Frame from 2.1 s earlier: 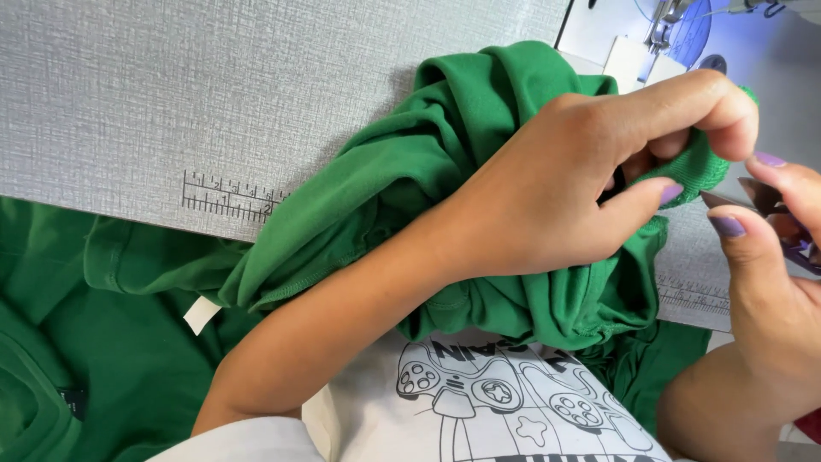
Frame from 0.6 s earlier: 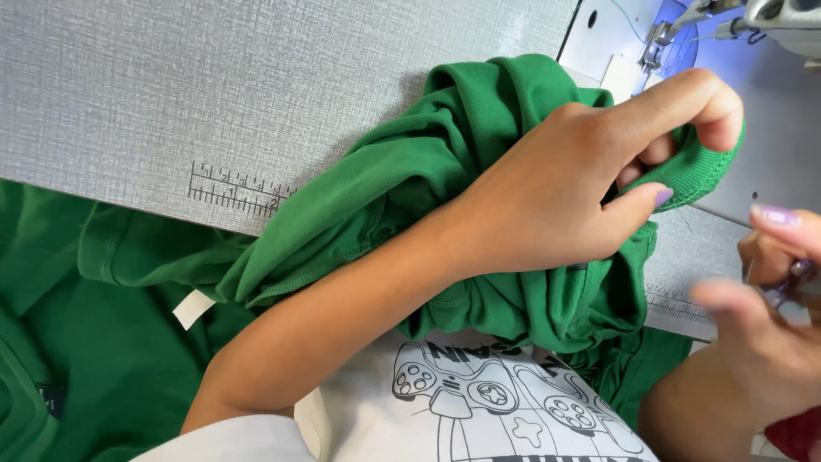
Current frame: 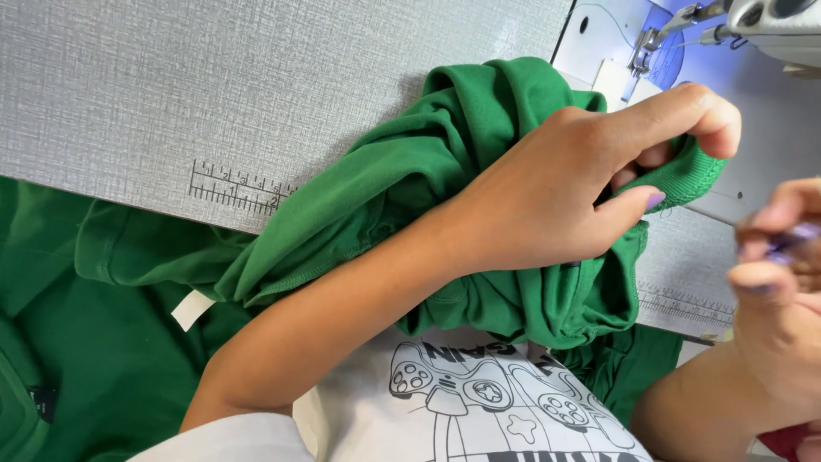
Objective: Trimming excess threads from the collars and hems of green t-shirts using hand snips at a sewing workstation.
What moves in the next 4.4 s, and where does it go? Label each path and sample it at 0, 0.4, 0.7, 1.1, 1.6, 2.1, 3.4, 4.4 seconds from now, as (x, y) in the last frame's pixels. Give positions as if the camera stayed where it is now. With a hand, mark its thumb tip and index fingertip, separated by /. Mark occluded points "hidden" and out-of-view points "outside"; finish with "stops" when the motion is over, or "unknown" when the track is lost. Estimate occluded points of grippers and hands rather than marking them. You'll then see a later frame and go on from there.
green t-shirt with black neck label and white care tag: (430, 173) (436, 172) (436, 171) (462, 171) (684, 305) (647, 300) (666, 340) (652, 309)
purple-handled thread snips: (785, 244) (751, 230) (784, 231) (702, 264) outside (789, 264) outside (771, 350)
left hand: (618, 200)/(705, 161) (627, 199)/(713, 160) (631, 196)/(717, 150) (662, 172)/(762, 147) outside/(769, 206) (757, 226)/(744, 180) outside/(790, 317) (816, 245)/(762, 254)
right hand: (763, 251)/(781, 226) (702, 210)/(750, 187) (748, 208)/(780, 197) (672, 226)/(698, 218) (791, 260)/(765, 258) (752, 233)/(729, 235) (757, 298)/(703, 319) (801, 299)/(696, 300)

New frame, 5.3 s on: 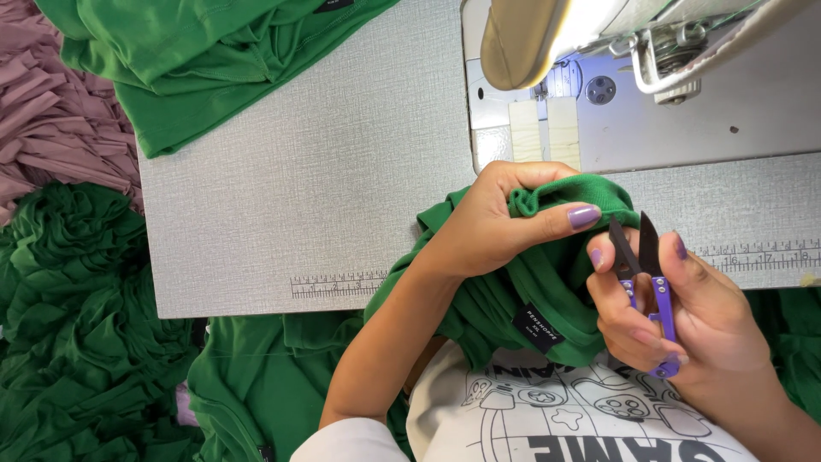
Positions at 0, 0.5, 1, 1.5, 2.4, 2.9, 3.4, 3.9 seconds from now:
green t-shirt with black neck label and white care tag: (513, 289) (516, 285) (527, 308) (526, 312) (549, 301) (564, 314) outside (306, 176)
purple-handled thread snips: (647, 289) (663, 300) (707, 250) (714, 257) outside outside stops
left hand: (593, 211)/(597, 217) (591, 212)/(597, 216) (616, 234)/(622, 225) (623, 240)/(632, 225) (593, 214)/(591, 252) (393, 316)/(391, 327) unknown
right hand: (667, 236)/(604, 271) (703, 276)/(615, 280) (637, 235)/(655, 229) (662, 237)/(669, 250) (691, 180)/(702, 127) (768, 277)/(767, 255) outside (506, 269)/(508, 271)

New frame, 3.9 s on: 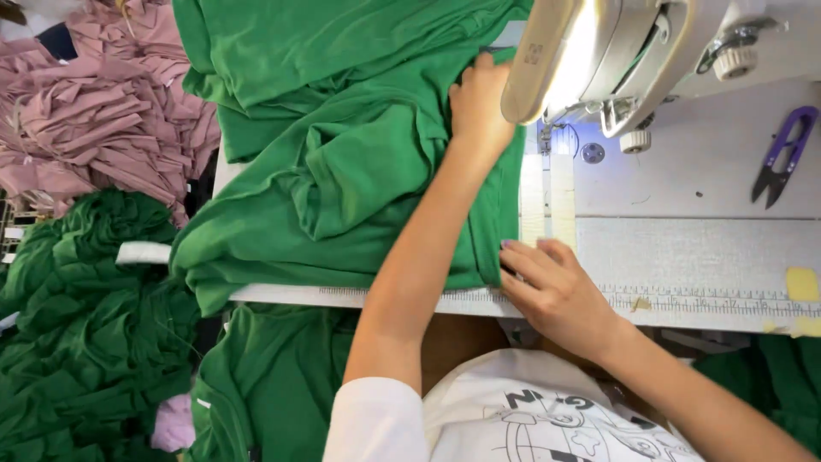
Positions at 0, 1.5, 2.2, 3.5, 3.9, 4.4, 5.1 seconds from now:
green t-shirt with black neck label and white care tag: (353, 186) (380, 183) (385, 188) (388, 177) (389, 180) (390, 182) (390, 174)
left hand: (514, 79)/(509, 82) (570, 165)/(544, 83) (563, 198)/(545, 123) unknown
right hand: (505, 279)/(507, 280) (551, 267)/(546, 260) (562, 280)/(553, 275) (565, 241)/(559, 235) (564, 245)/(559, 237) (564, 241)/(560, 237) (563, 229)/(556, 221)

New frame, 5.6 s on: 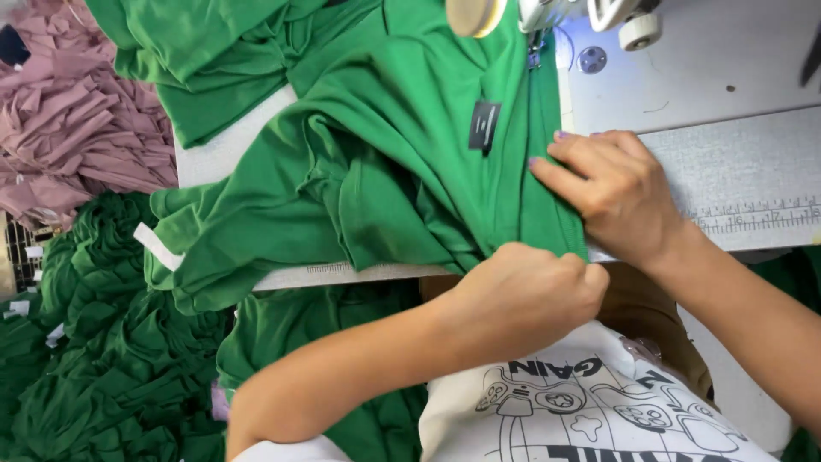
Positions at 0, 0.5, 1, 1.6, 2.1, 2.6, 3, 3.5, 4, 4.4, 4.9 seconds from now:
green t-shirt with black neck label and white care tag: (378, 167) (346, 158) (374, 160) (372, 164) (359, 168) (361, 163) (359, 150) (329, 152) (366, 156) (365, 150) (369, 141)
left hand: (555, 280)/(556, 303) (463, 168)/(443, 161) (560, 168)/(551, 100) (559, 174)/(537, 94) (561, 183)/(526, 90) (561, 182)/(524, 88) (562, 148)/(523, 60) (503, 145)/(453, 112) (558, 189)/(554, 170) (562, 164)/(535, 91) (558, 169)/(517, 87)
right hand: (558, 166)/(539, 164) (560, 229)/(552, 216) (565, 244)/(557, 247) (580, 250)/(565, 244) (559, 171)/(540, 155) (554, 170)/(538, 157) (556, 138)/(536, 123) (567, 107)/(531, 95) (558, 219)/(573, 210) (578, 225)/(552, 216) (563, 158)/(539, 148)

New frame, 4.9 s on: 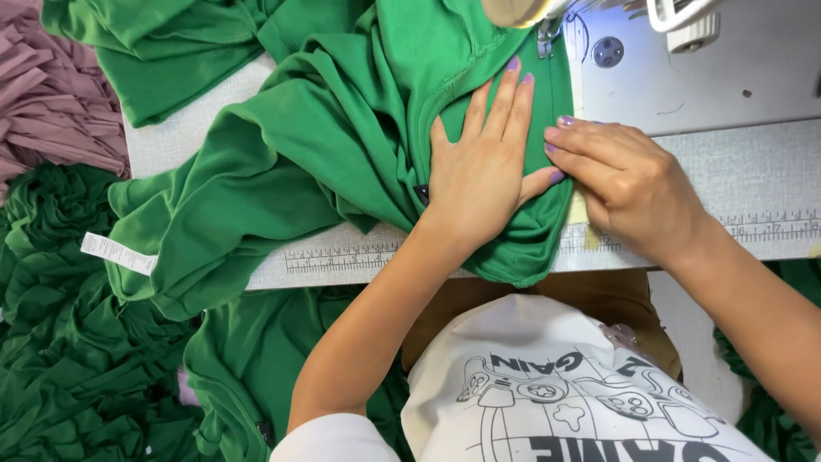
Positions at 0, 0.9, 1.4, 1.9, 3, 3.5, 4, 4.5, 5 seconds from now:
green t-shirt with black neck label and white care tag: (359, 135) (319, 130) (364, 154) (340, 127) (331, 116) (325, 133) (354, 132) (348, 142) (357, 145)
left hand: (562, 172)/(525, 82) (478, 203)/(445, 191) (557, 190)/(535, 160) (574, 136)/(572, 96) (567, 132)/(531, 46) (520, 201)/(499, 192) (527, 189)/(497, 203) (501, 220)/(495, 189) (571, 184)/(560, 181)
right hand: (573, 164)/(548, 153) (575, 102)/(545, 91) (574, 190)/(576, 195) (573, 196)/(558, 187) (584, 126)/(545, 113) (576, 113)/(542, 89) (566, 164)/(562, 163) (570, 150)/(571, 163) (585, 186)/(593, 200)

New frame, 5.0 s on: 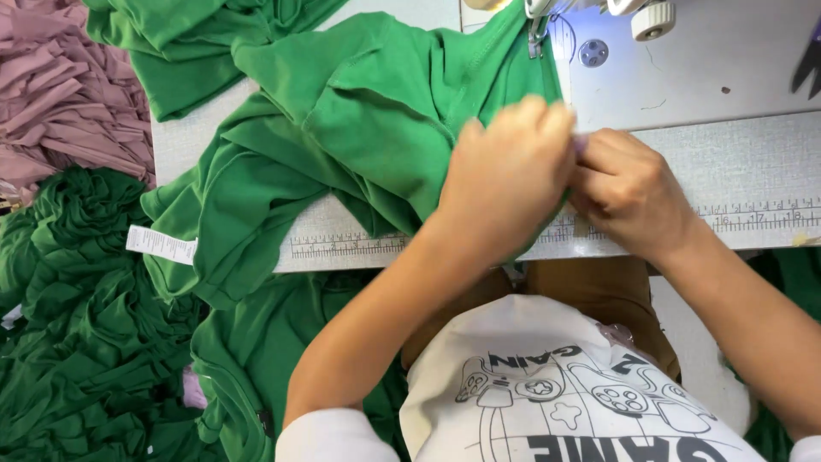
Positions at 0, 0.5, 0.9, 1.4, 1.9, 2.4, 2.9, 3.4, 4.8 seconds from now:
green t-shirt with black neck label and white care tag: (359, 128) (355, 120) (350, 123) (340, 121) (337, 119) (337, 122) (341, 114) stops
left hand: (555, 165)/(545, 163) (538, 108)/(536, 101) (557, 145)/(533, 78) (556, 143)/(526, 72) (556, 108)/(522, 40) (548, 187)/(527, 177) (542, 112)/(528, 60) (547, 124)/(523, 65) (556, 78)/(525, 28)
right hand: (571, 171)/(578, 184) (569, 180)/(545, 174) (563, 208)/(546, 194) (564, 138)/(534, 126) (566, 102)/(532, 95) (563, 115)/(537, 104) (555, 156)/(542, 143) (566, 110)/(533, 92) (768, 65)/(761, 74)

